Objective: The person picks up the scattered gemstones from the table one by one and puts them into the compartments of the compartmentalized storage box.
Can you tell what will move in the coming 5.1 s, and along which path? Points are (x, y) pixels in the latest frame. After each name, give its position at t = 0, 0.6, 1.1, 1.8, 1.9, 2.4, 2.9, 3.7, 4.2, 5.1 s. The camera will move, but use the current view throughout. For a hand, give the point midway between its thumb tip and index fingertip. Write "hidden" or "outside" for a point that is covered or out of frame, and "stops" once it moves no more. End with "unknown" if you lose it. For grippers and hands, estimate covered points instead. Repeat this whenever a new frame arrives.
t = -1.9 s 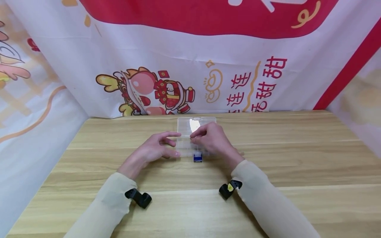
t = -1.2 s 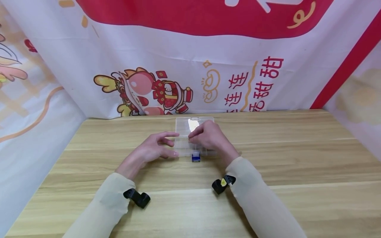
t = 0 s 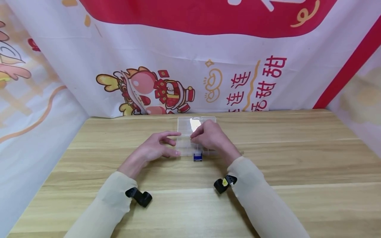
right hand: (188, 140) (189, 140) (189, 140) (199, 130) (201, 128) (215, 130) (223, 135) (222, 143) (223, 144) (224, 140)

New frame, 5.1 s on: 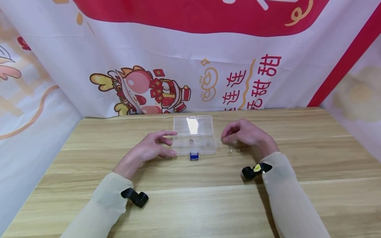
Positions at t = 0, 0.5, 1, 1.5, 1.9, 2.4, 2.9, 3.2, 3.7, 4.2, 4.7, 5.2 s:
small whitish gemstone: (223, 141) (222, 139) (221, 137) (221, 134) (219, 132) (215, 131) (211, 127) (206, 127) (198, 127) (191, 129) (184, 132) (181, 134)
right hand: (220, 139) (219, 138) (218, 136) (219, 133) (217, 132) (213, 131) (209, 128) (204, 128) (195, 128) (189, 130) (182, 133) (179, 135)

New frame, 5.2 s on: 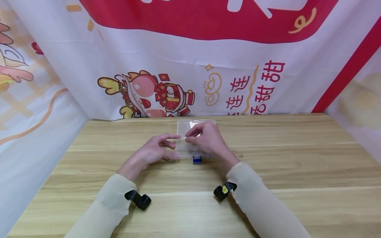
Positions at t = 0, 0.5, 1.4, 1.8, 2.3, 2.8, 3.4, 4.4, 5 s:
right hand: (183, 138) (182, 140) (181, 142) (181, 143) (180, 143) (180, 143) (180, 143) (182, 139) (191, 134)

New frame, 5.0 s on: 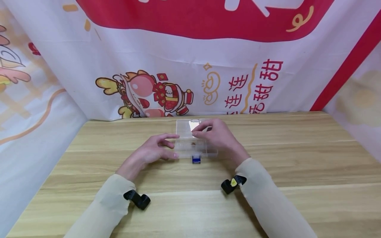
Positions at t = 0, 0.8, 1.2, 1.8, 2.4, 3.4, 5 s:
small clear gemstone: (233, 151) (233, 151) (233, 151) (233, 151) (231, 151) (229, 146) (218, 141)
right hand: (190, 134) (209, 132) (221, 138) (229, 148) (228, 150) (226, 146) (217, 142)

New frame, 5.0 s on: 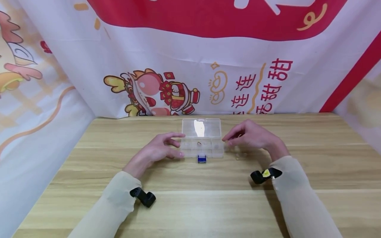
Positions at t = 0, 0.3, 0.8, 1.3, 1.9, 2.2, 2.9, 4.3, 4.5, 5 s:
small amber gemstone: (245, 154) (245, 154) (245, 154) (245, 154) (245, 154) (245, 154) (243, 153) (227, 138) (226, 138) (221, 139)
right hand: (223, 142) (221, 142) (220, 143) (224, 144) (238, 148) (241, 152) (240, 153) (225, 138) (222, 138) (218, 140)

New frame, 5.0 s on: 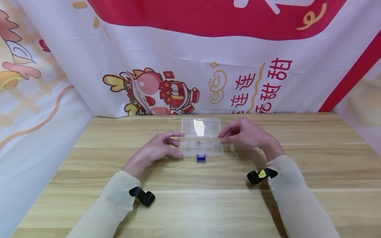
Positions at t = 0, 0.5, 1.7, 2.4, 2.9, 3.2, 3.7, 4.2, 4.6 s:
small amber gemstone: (220, 138) (212, 141) (205, 146) (206, 147) (205, 147) (205, 148) (206, 149) hidden hidden
right hand: (218, 139) (210, 142) (204, 147) (204, 148) (204, 148) (204, 149) (204, 149) (205, 146) (215, 139)

